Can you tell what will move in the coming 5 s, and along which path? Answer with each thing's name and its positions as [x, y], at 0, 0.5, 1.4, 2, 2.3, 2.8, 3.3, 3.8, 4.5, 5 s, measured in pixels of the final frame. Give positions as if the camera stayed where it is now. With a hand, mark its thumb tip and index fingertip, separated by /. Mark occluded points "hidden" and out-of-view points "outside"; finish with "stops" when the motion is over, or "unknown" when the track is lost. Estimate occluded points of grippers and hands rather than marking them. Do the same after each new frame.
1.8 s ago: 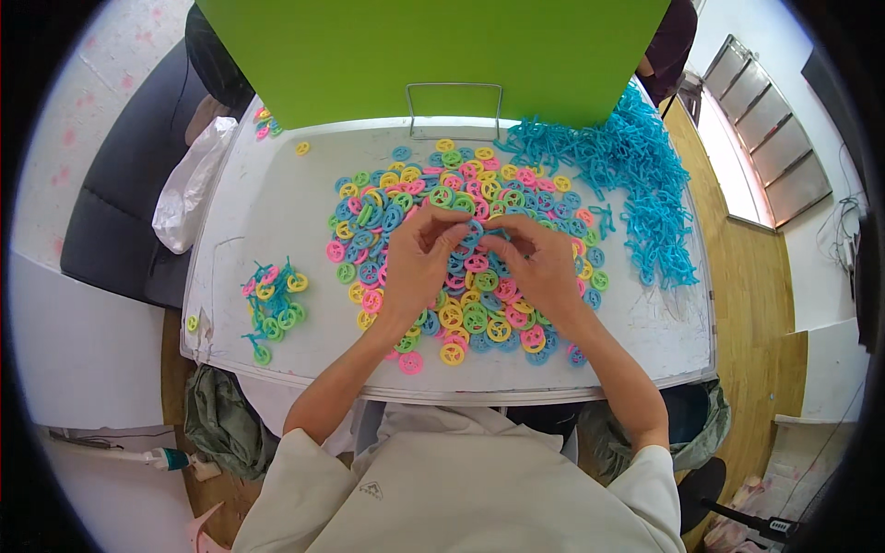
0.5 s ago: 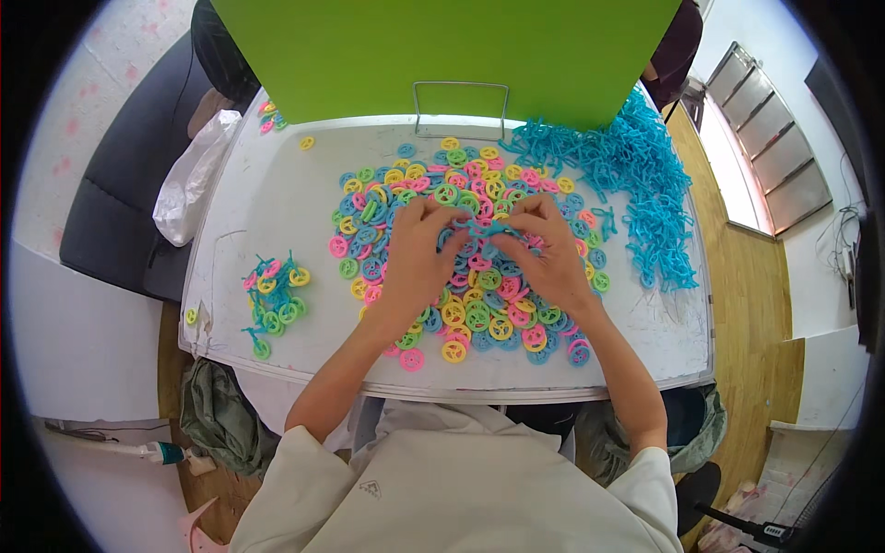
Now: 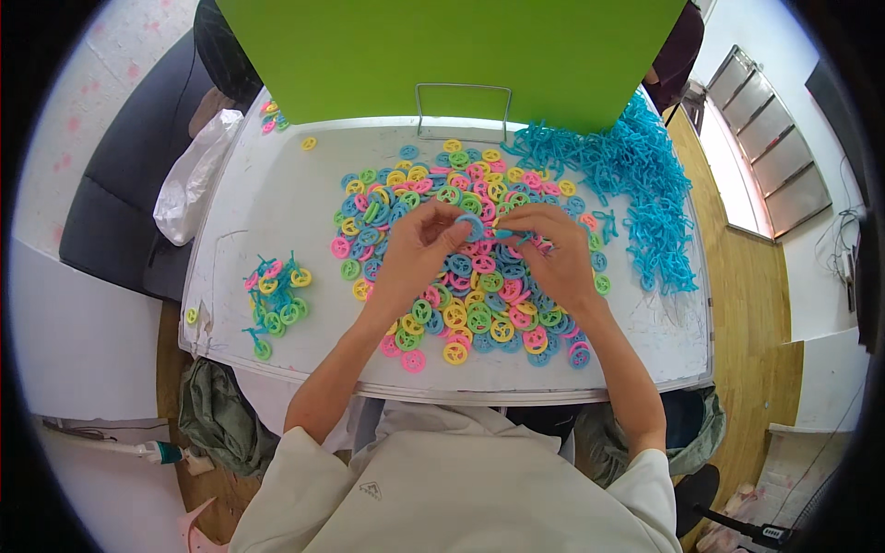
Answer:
teal toy bicycle frame: [503, 235] [496, 240] [499, 232] [333, 221] [273, 278] stops
blue toy wheel: [469, 228] [472, 236] [480, 233] [362, 239] [281, 293] stops
teal toy bicycle frame: hidden hidden hidden hidden [602, 212] [563, 191] [505, 229] [495, 237] stops
blue toy wheel: hidden hidden hidden hidden hidden [368, 266] [478, 233] stops
left hand: [466, 224]/[462, 220] [464, 231]/[469, 228] [465, 230]/[485, 209] [313, 234]/[313, 210] [248, 282]/[240, 266] [370, 271]/[366, 257] [477, 232]/[471, 224] [457, 233]/[457, 227] [467, 229]/[473, 215] [463, 230]/[465, 216]
right hand: [518, 241]/[508, 221] [512, 254]/[498, 232] [503, 236]/[510, 218] [596, 186]/[602, 175] [602, 218]/[618, 205] [563, 201]/[560, 193] [498, 243]/[495, 235] [490, 247]/[486, 217] [493, 244]/[494, 232] [487, 237]/[484, 234]

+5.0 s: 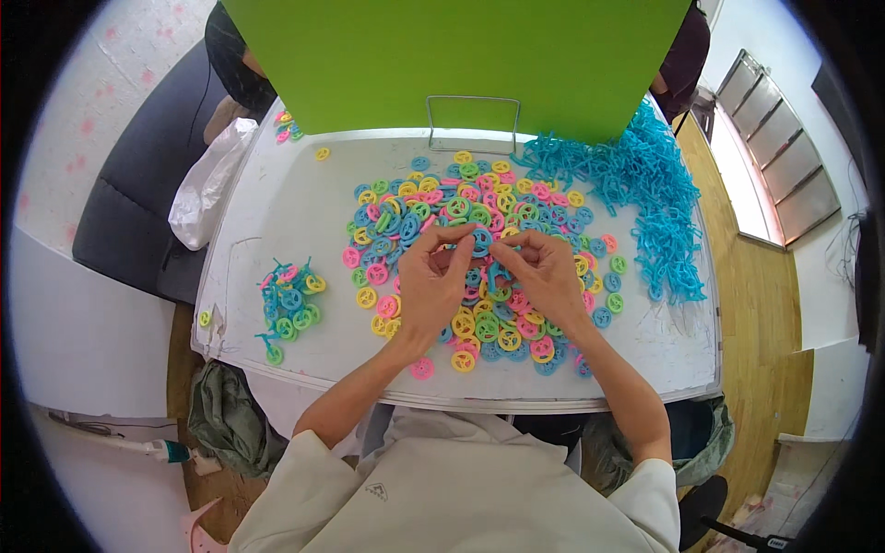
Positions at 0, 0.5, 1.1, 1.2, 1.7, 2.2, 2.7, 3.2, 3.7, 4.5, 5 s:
teal toy bicycle frame: [503, 246] [502, 244] [534, 206] [530, 212] [517, 234] [502, 255] [498, 259] [493, 264] [487, 260] [488, 248] [488, 253]
blue toy wheel: [480, 243] [477, 240] [516, 237] [517, 246] [524, 255] hidden hidden hidden hidden hidden hidden
blue toy wheel: hidden hidden hidden hidden [471, 273] [476, 257] [472, 252] stops
left hand: [471, 241]/[474, 228] [467, 235]/[468, 224] [471, 279]/[460, 266] [472, 283]/[466, 264] [466, 284]/[474, 262] [469, 253]/[470, 245] [469, 246]/[468, 248] [459, 250]/[459, 247] [460, 252]/[461, 248] [464, 247]/[474, 237] [467, 259]/[471, 241]
right hand: [495, 249]/[492, 245] [499, 254]/[497, 243] [530, 226]/[529, 215] [528, 225]/[528, 218] [515, 244]/[519, 228] [520, 261]/[507, 245] [525, 262]/[501, 246] [518, 271]/[493, 253] [509, 269]/[494, 250] [498, 257]/[500, 245] [500, 266]/[502, 246]

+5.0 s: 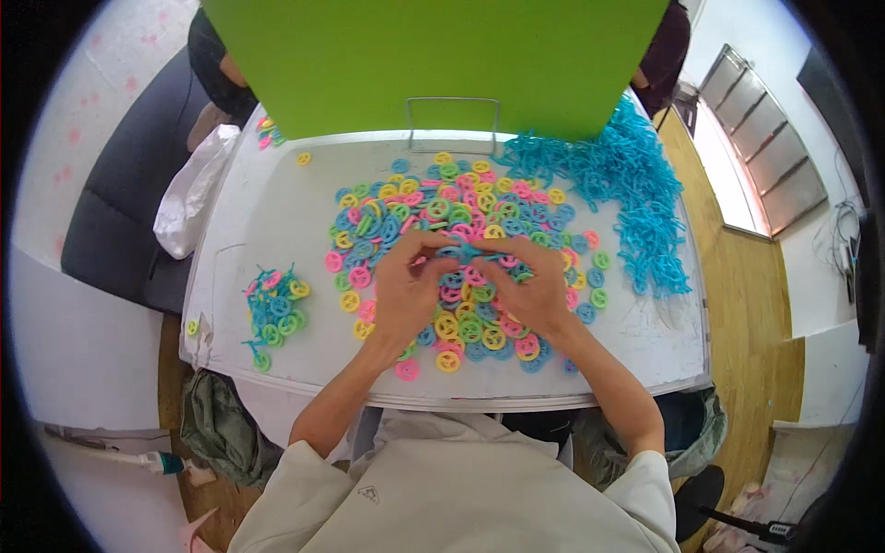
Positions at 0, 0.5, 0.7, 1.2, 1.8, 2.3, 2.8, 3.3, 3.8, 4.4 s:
teal toy bicycle frame: [467, 252] [278, 275] [289, 275] stops
blue toy wheel: [451, 252] [276, 304] hidden hidden hidden hidden hidden hidden hidden hidden
teal toy bicycle frame: hidden hidden hidden [622, 184] [497, 225] [492, 228] [494, 243] [484, 257] [484, 248] [494, 238]
left hand: [447, 259]/[451, 241] [255, 286]/[245, 272] [296, 278]/[286, 259] [455, 251]/[456, 237] [462, 240]/[461, 229] [459, 234]/[461, 230] [456, 239]/[456, 231] [451, 242]/[449, 242] [450, 248]/[453, 244] [455, 246]/[467, 223]
right hand: [481, 264]/[482, 244] [583, 206]/[589, 193] [589, 206]/[592, 196] [627, 196]/[624, 177] [521, 224]/[507, 205] [514, 231]/[498, 211] [493, 253]/[485, 240] [491, 262]/[478, 249] [480, 261]/[478, 250] [489, 245]/[489, 241]

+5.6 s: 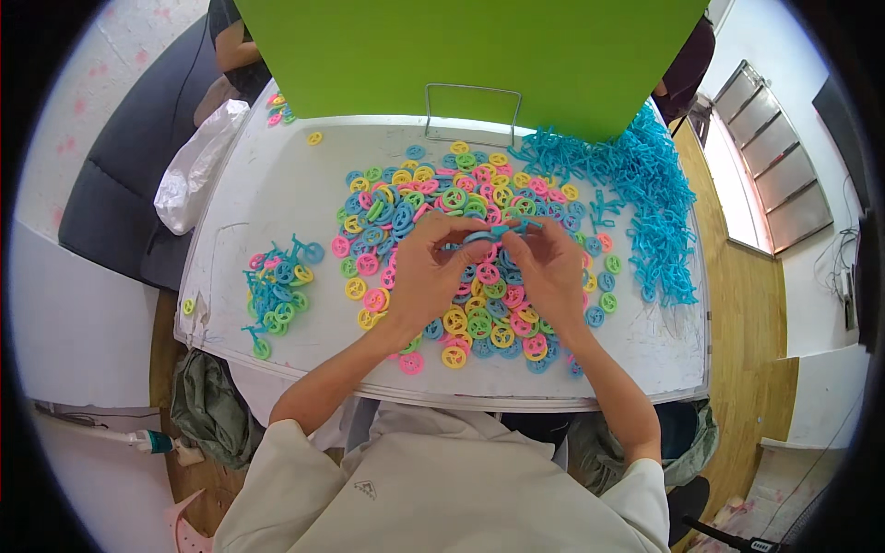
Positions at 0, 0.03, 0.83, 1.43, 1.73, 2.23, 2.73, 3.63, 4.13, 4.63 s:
teal toy bicycle frame: [507, 229] [505, 231] [539, 210] [505, 244] [501, 247] [503, 239] [505, 241] [466, 241] [262, 255] [264, 255]
blue toy wheel: hidden hidden [457, 243] [471, 240] [471, 246] [475, 235] [483, 240] [458, 270] hidden hidden
left hand: [484, 245]/[489, 222] [482, 245]/[487, 221] [459, 251]/[457, 233] [475, 240]/[470, 233] [471, 248]/[469, 242] [471, 234]/[476, 216] [474, 234]/[485, 217] [443, 215]/[455, 209] [237, 247]/[244, 239] [310, 268]/[306, 245]
right hand: [511, 237]/[510, 225] [509, 238]/[508, 224] [531, 219]/[535, 195] [495, 254]/[501, 242] [491, 256]/[498, 248] [498, 254]/[500, 228] [498, 250]/[502, 236] [507, 247]/[506, 233] [606, 221]/[612, 210] [613, 187]/[606, 183]

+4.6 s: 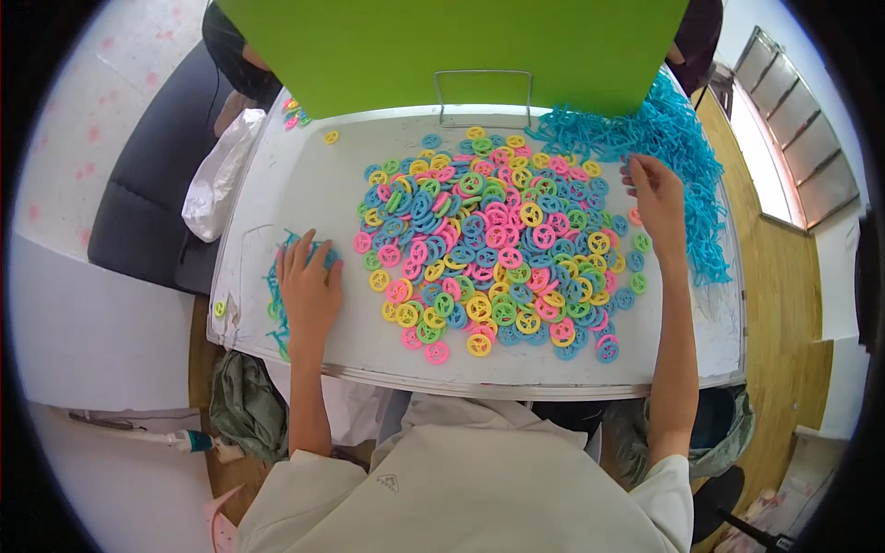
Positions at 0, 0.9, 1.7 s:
teal toy bicycle frame: [629, 169] [512, 218] [513, 216]
left hand: [335, 263]/[329, 242] [474, 213]/[479, 217] [480, 214]/[483, 217]
right hand: [634, 162]/[627, 158] [530, 218]/[519, 214] [520, 229]/[516, 214]

